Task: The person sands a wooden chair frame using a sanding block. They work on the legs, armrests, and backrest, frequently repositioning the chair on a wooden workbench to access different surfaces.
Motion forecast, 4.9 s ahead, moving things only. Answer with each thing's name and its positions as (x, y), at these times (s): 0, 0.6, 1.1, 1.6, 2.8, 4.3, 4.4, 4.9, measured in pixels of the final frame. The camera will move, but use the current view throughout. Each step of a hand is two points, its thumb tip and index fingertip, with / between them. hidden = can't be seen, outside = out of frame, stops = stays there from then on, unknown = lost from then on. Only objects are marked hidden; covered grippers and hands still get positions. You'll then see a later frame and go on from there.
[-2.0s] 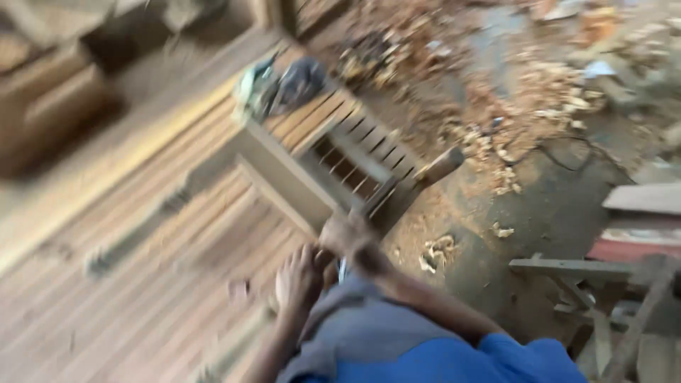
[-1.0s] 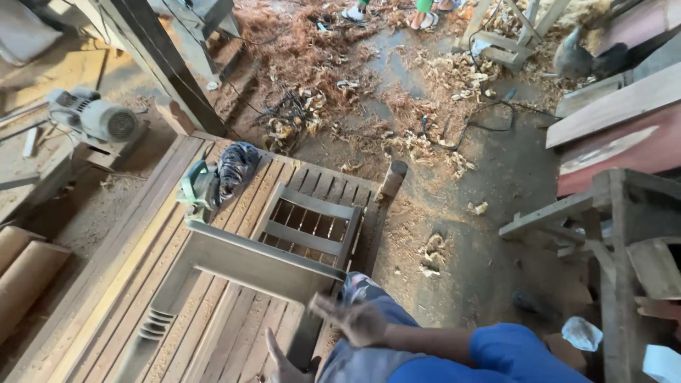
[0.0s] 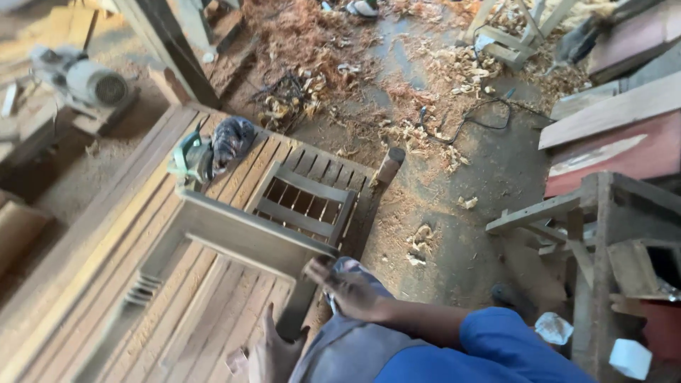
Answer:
small folded piece of sandpaper: (318, 267) (306, 302) (313, 310) (283, 322) (275, 324) (295, 277) (274, 278) (271, 284)
left hand: (308, 331)/(269, 304) (296, 378)/(270, 374) (298, 374)/(272, 373) (293, 373)/(271, 370) (298, 369)/(273, 370) (300, 376)/(275, 370) (300, 375)/(275, 369) (279, 283)/(272, 281)
right hand: (344, 288)/(309, 271) (335, 304)/(301, 292) (344, 304)/(303, 303) (316, 324)/(275, 327) (278, 330)/(268, 325) (289, 279)/(302, 279) (272, 277)/(281, 271) (269, 286)/(266, 284)

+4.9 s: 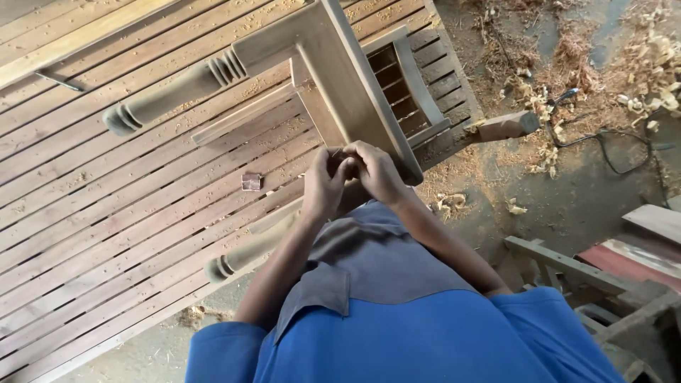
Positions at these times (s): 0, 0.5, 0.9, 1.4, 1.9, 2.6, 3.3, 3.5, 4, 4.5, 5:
small folded piece of sandpaper: (343, 155) (364, 159) (323, 93) (325, 53) (331, 99) (354, 142) (318, 82) (308, 61) (318, 80) (324, 99) (328, 99)
left hand: (349, 160)/(342, 152) (329, 175)/(307, 150) (283, 208)/(280, 213) (279, 208)/(279, 211) (288, 206)/(283, 207) (284, 208)/(281, 212) (276, 209)/(279, 214) (275, 210)/(278, 215) stops
right hand: (341, 157)/(339, 152) (356, 161)/(372, 160) (319, 100)/(333, 96) (310, 56)/(320, 57) (327, 119)/(331, 104) (339, 139)/(350, 129) (313, 84)/(321, 89) (304, 63)/(312, 65) (304, 74)/(321, 82) (315, 91)/(331, 100) (320, 99)/(333, 100)

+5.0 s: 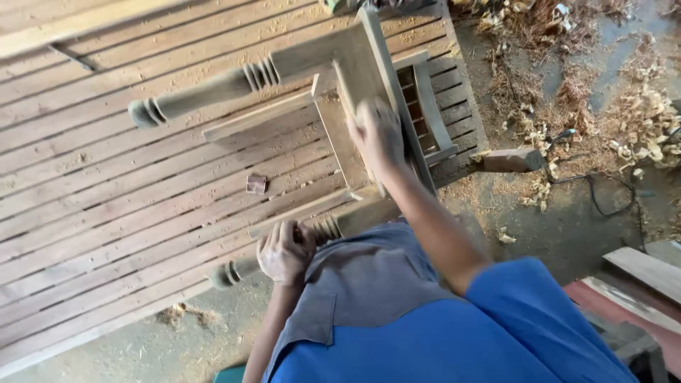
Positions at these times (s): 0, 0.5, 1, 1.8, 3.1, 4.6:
small folded piece of sandpaper: (359, 118) (353, 98) (345, 60) (382, 157) (292, 36) hidden
right hand: (351, 116)/(363, 119) (348, 100)/(361, 106) (334, 61)/(348, 65) (369, 146)/(374, 152) (281, 34)/(289, 39) (393, 103)/(399, 90)

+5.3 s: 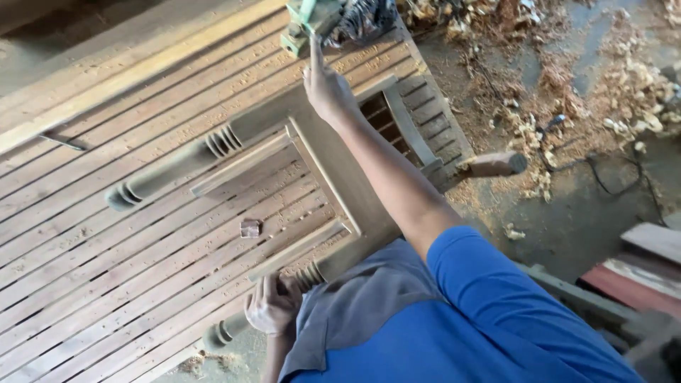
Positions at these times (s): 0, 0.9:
right hand: (308, 74)/(320, 37) (321, 87)/(326, 64)

